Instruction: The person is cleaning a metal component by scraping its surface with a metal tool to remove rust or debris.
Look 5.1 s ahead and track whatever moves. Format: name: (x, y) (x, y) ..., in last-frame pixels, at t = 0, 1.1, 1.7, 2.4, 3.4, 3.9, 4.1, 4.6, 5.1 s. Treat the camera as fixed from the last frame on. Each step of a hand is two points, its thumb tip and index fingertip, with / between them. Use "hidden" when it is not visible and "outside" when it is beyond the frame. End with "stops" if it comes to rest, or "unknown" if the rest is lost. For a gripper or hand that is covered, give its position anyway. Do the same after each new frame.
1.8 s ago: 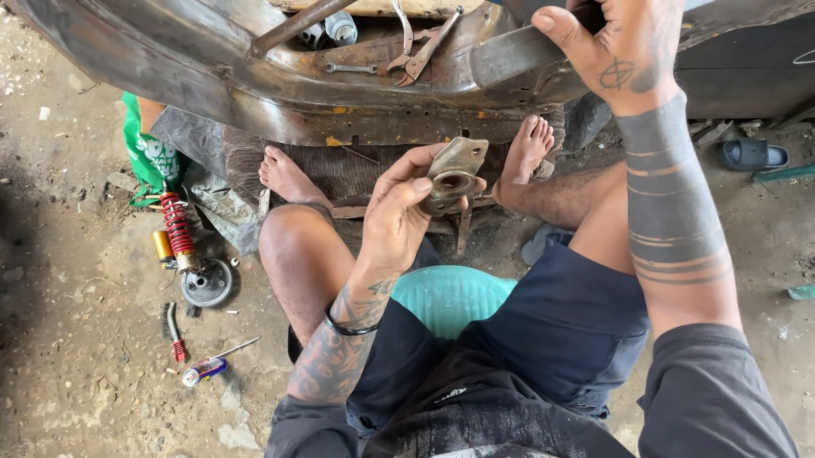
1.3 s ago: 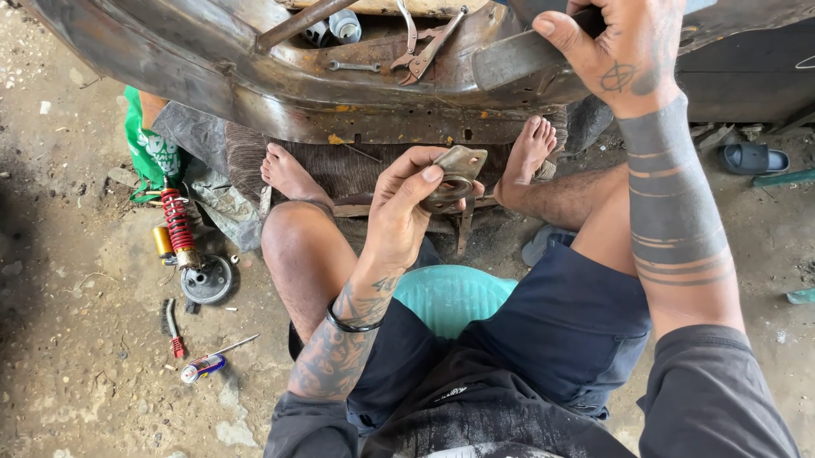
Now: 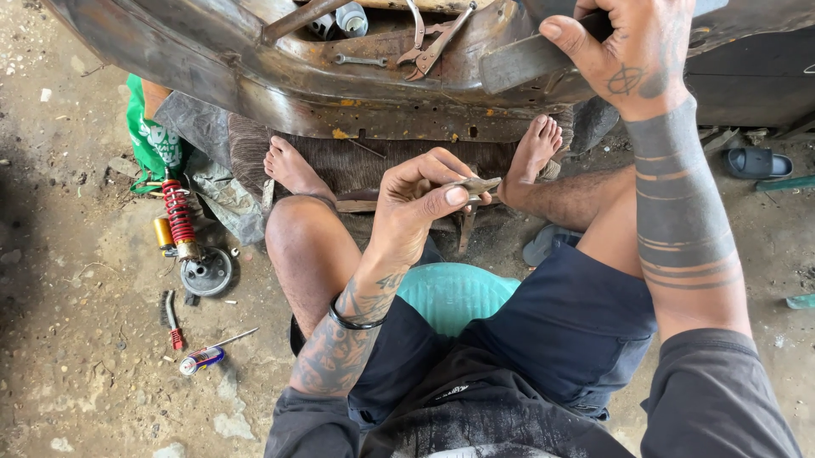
metal flange bracket with holes: (469, 191) (457, 184) (456, 192) (459, 200) stops
flat grey metal bar: (588, 36) (525, 96) (529, 89) (516, 105) (533, 111) (527, 118) (538, 84) (528, 108) (519, 131)
left hand: (463, 195)/(458, 193) (449, 148)/(454, 171) (448, 159)/(456, 183) (457, 162)/(466, 195) (460, 162)/(466, 193) stops
right hand: (548, 30)/(589, 31) (485, 89)/(518, 104) (488, 79)/(528, 95) (482, 96)/(514, 109) (501, 113)/(518, 113) (496, 114)/(513, 117) (498, 81)/(524, 94) (494, 107)/(514, 114) (490, 124)/(509, 127)

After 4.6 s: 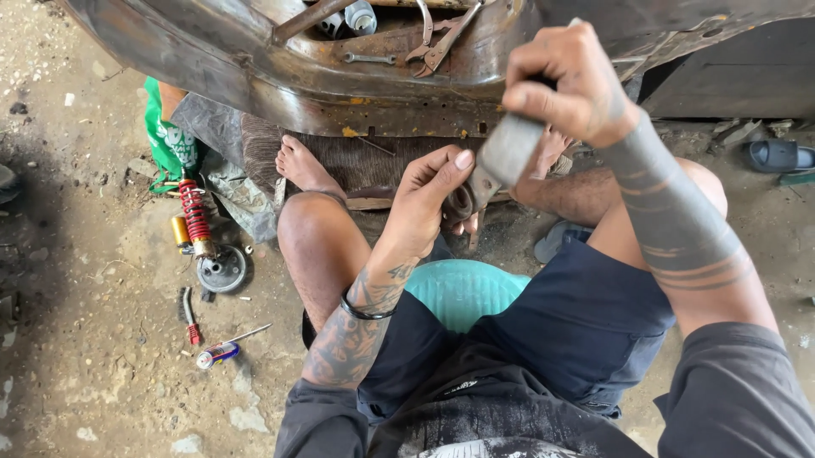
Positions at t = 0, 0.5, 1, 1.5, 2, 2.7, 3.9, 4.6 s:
flat grey metal bar: (535, 102) (525, 125) (520, 104) (533, 86) (534, 108) (533, 97) (528, 111) (538, 103)
right hand: (499, 102)/(520, 108) (495, 118)/(516, 121) (490, 99)/(520, 109) (496, 81)/(526, 94) (496, 102)/(518, 113) (498, 94)/(517, 106) (498, 93)/(517, 109) (508, 91)/(522, 102)

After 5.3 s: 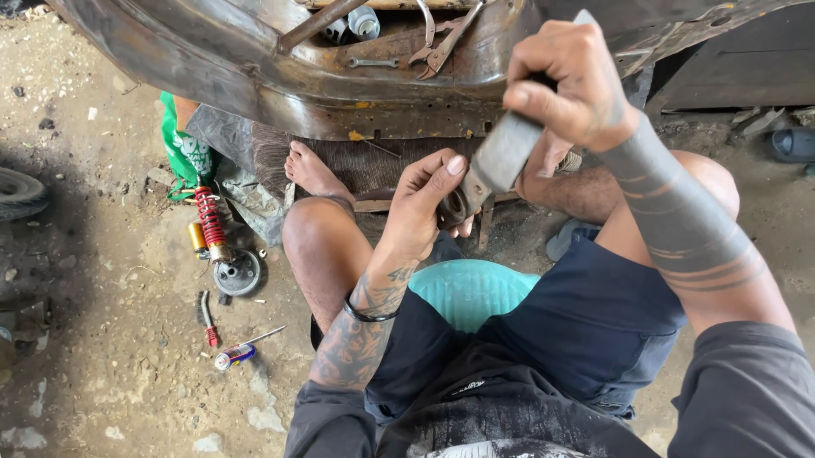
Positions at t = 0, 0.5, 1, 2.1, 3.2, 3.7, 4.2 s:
metal flange bracket with holes: (461, 201) (465, 204) (467, 199) (470, 202) (468, 199) (455, 181) (448, 149)
flat grey metal bar: (535, 102) (528, 100) (545, 76) (548, 79) (544, 82) (557, 65) (521, 76)
left hand: (462, 162)/(465, 194) (464, 164)/(469, 192) (464, 163)/(474, 189) (470, 167)/(477, 194) (467, 165)/(476, 190) (443, 144)/(467, 163) (438, 141)/(439, 110)
right hand: (505, 93)/(521, 104) (496, 91)/(519, 101) (505, 65)/(550, 82) (508, 74)/(541, 84) (508, 75)/(530, 85) (521, 52)/(547, 67) (486, 65)/(513, 74)

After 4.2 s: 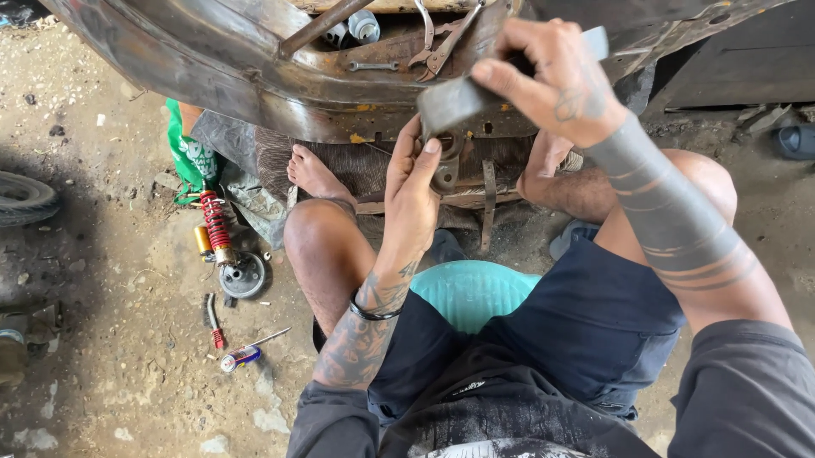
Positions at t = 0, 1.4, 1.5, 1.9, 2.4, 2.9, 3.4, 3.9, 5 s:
metal flange bracket with holes: (443, 150) (456, 140) (457, 139) (458, 142) (455, 142) (461, 145) (466, 149) stops
flat grey metal bar: (513, 76) (521, 57) (532, 52) (528, 57) (554, 28) (561, 25) (535, 60) (553, 45) (545, 54)
left hand: (432, 143)/(434, 111) (447, 151)/(445, 109) (452, 151)/(445, 107) (455, 154)/(447, 110) (451, 155)/(449, 111) (453, 153)/(456, 114) (461, 157)/(462, 121) stops
right hand: (478, 67)/(506, 75) (484, 55)/(512, 47) (495, 52)/(522, 41) (489, 61)/(511, 50) (515, 32)/(539, 29) (521, 28)/(544, 33) (484, 69)/(523, 53) (491, 56)/(537, 38) (488, 71)/(534, 46)

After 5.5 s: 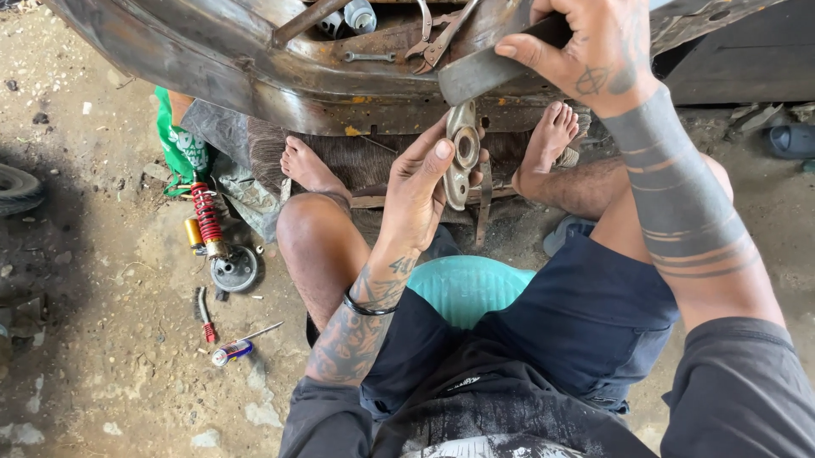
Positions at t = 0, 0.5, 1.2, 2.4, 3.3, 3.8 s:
flat grey metal bar: (551, 37) (554, 41) (560, 39) (543, 48) (549, 35) (536, 48)
left hand: (447, 148)/(459, 115) (446, 147)/(458, 115) (446, 143)/(461, 117) (439, 140)/(462, 126) (418, 136)/(461, 123) (415, 132)/(465, 142)
right hand: (497, 51)/(548, 33) (495, 67)/(540, 35) (497, 67)/(543, 37) (483, 80)/(533, 40) (495, 67)/(537, 29) (480, 84)/(529, 40)

